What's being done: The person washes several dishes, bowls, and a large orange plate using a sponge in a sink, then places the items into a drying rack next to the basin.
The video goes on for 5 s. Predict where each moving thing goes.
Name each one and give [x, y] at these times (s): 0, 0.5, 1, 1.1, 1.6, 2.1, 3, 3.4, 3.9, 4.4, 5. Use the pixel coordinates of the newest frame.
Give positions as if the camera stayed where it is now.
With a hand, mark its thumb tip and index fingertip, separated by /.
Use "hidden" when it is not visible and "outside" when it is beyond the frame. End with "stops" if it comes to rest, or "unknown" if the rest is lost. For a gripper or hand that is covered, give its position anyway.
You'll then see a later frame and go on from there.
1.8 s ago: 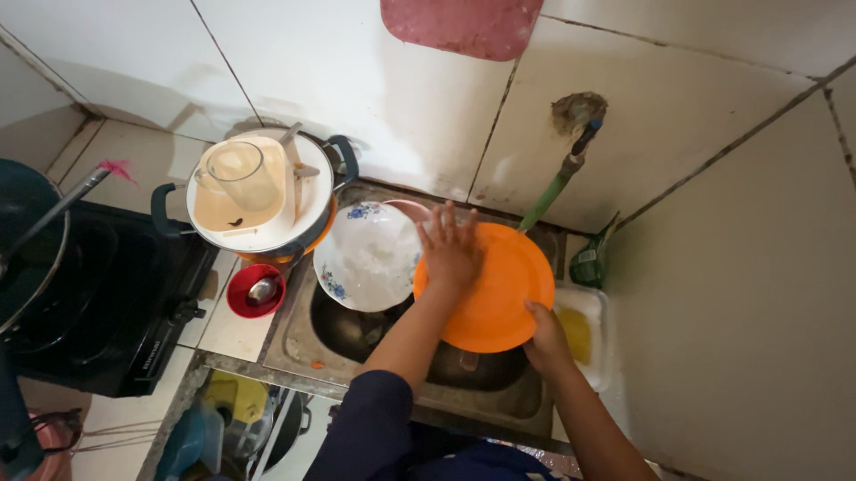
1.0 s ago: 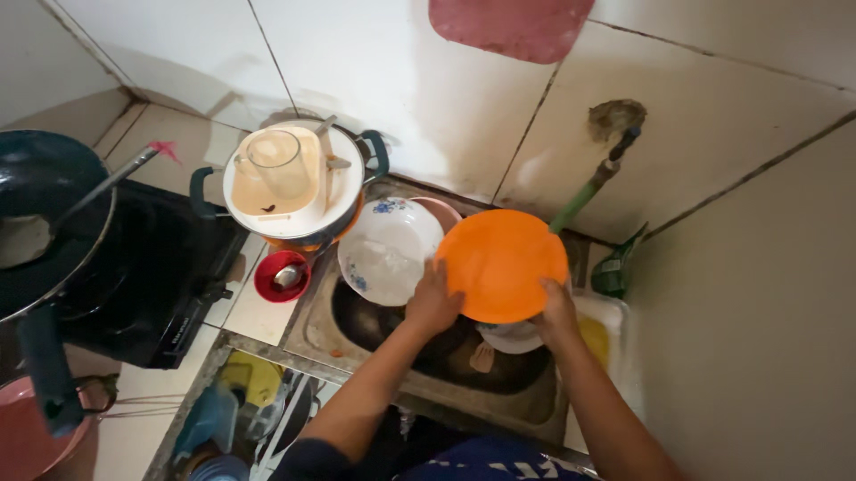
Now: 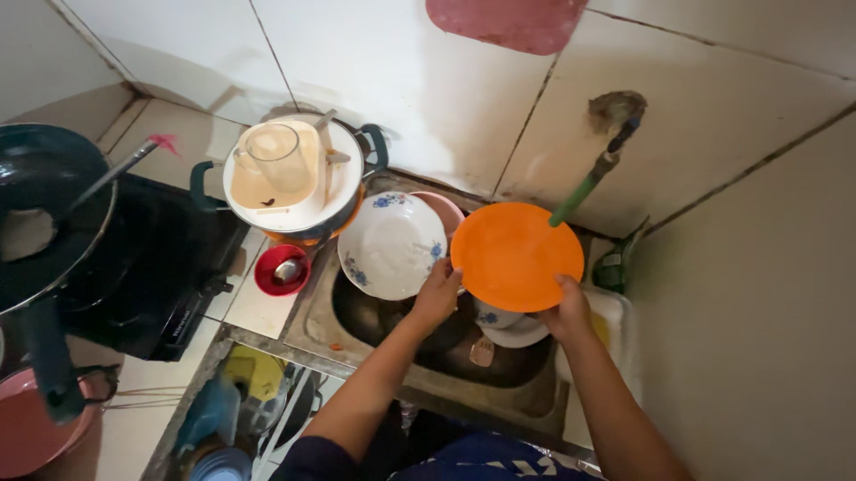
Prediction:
large orange plate: [516, 257] [515, 259] [504, 260] [497, 259] [482, 264] [501, 270] [513, 257] [472, 257] [485, 266] [528, 260] [511, 258]
left hand: [462, 267]/[455, 256] [529, 317]/[520, 286] [455, 263]/[445, 247] [455, 271]/[463, 262] [443, 291]/[445, 248] [461, 303]/[489, 276] [456, 256]/[462, 253] [420, 235]/[432, 244] [465, 247]/[461, 260] [519, 331]/[523, 306] [461, 253]/[472, 256]
right hand: [556, 267]/[540, 262] [558, 273]/[541, 264] [549, 277]/[532, 268] [543, 271]/[526, 262] [520, 233]/[492, 235] [548, 238]/[525, 228] [575, 245]/[558, 234] [532, 241]/[513, 239] [537, 244]/[510, 248] [581, 265]/[565, 256] [565, 267]/[545, 254]

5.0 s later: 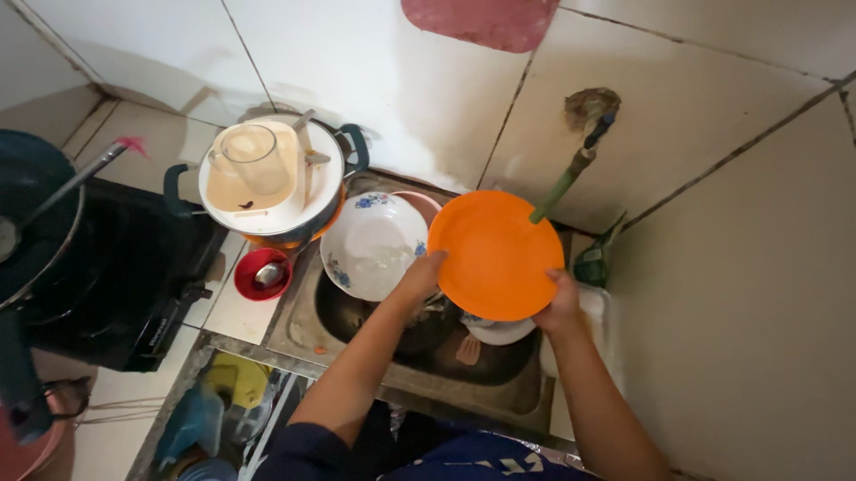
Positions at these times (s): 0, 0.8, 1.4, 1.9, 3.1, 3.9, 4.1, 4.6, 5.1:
large orange plate: [495, 255] [459, 263] [303, 300] outside outside hidden hidden hidden hidden
white bowl with blue flowers: [374, 246] [374, 246] [374, 246] [374, 246] [374, 246] [374, 246] [374, 246] [395, 275] [485, 257]
left hand: [445, 252]/[457, 254] [416, 294]/[426, 252] [268, 348]/[289, 329] outside outside [359, 321]/[346, 295] [358, 319]/[342, 294] [320, 355]/[306, 333] [404, 321]/[398, 305]
right hand: [548, 263]/[528, 250] [463, 259]/[451, 255] [394, 241]/[371, 231] [57, 446]/[45, 409] outside [442, 266]/[443, 265] [415, 258]/[415, 262] [424, 273]/[423, 278] [524, 259]/[524, 264]

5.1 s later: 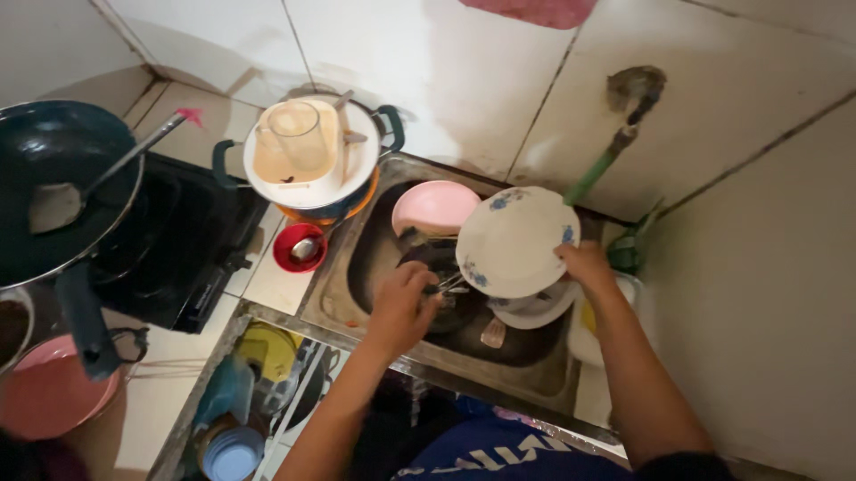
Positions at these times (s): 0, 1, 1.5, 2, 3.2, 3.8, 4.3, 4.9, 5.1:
white bowl with blue flowers: [518, 242] [467, 197] [462, 194] [465, 203] [534, 232] [500, 242] [445, 234] [468, 252] [412, 236]
yellow sponge: [588, 317] [588, 317] [588, 317] [588, 317] [588, 317] [598, 304] [604, 294] [429, 210] [450, 237]
left hand: [438, 299]/[432, 283] [411, 292]/[406, 285] [401, 297]/[397, 289] [428, 287]/[422, 281] [466, 236]/[486, 248] [468, 269]/[472, 262] [410, 265]/[410, 242] [439, 294]/[438, 270] [405, 287]/[409, 266]
right hand: [556, 247]/[555, 253] [507, 208]/[502, 216] [499, 203]/[496, 212] [506, 208]/[501, 217] [581, 246]/[574, 248] [579, 275]/[577, 268] [596, 308]/[609, 287] [433, 241]/[438, 210] [452, 249]/[455, 231]

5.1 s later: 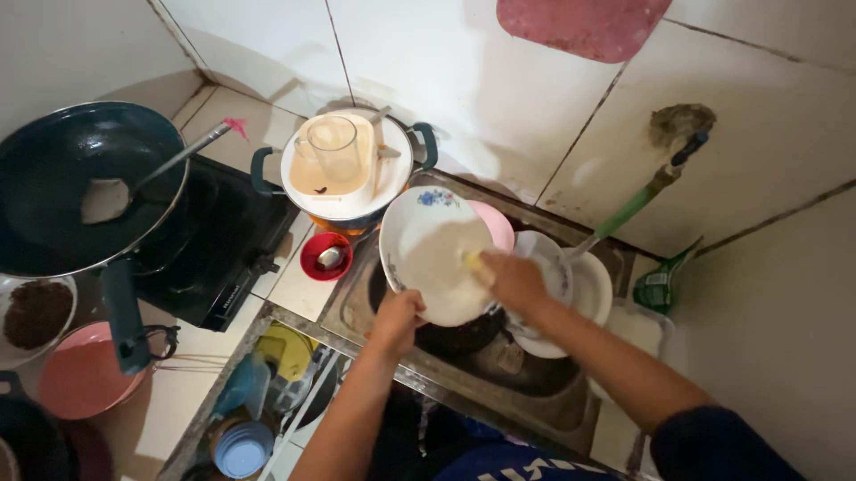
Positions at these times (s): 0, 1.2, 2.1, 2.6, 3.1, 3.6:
white bowl with blue flowers: [437, 255] [493, 281] [462, 263] [465, 267] [514, 253] [480, 269]
yellow sponge: [476, 263] [496, 234] [487, 263] [455, 301] [590, 260] [555, 260]
left hand: [426, 303]/[431, 282] [456, 318]/[472, 302] [439, 304]/[445, 279] [438, 293]/[453, 283] [450, 234]/[452, 237] [447, 242]/[461, 246]
right hand: [475, 269]/[479, 252] [487, 238]/[493, 216] [480, 262]/[484, 246] [454, 331]/[451, 287] [550, 255]/[549, 245] [543, 256]/[546, 256]

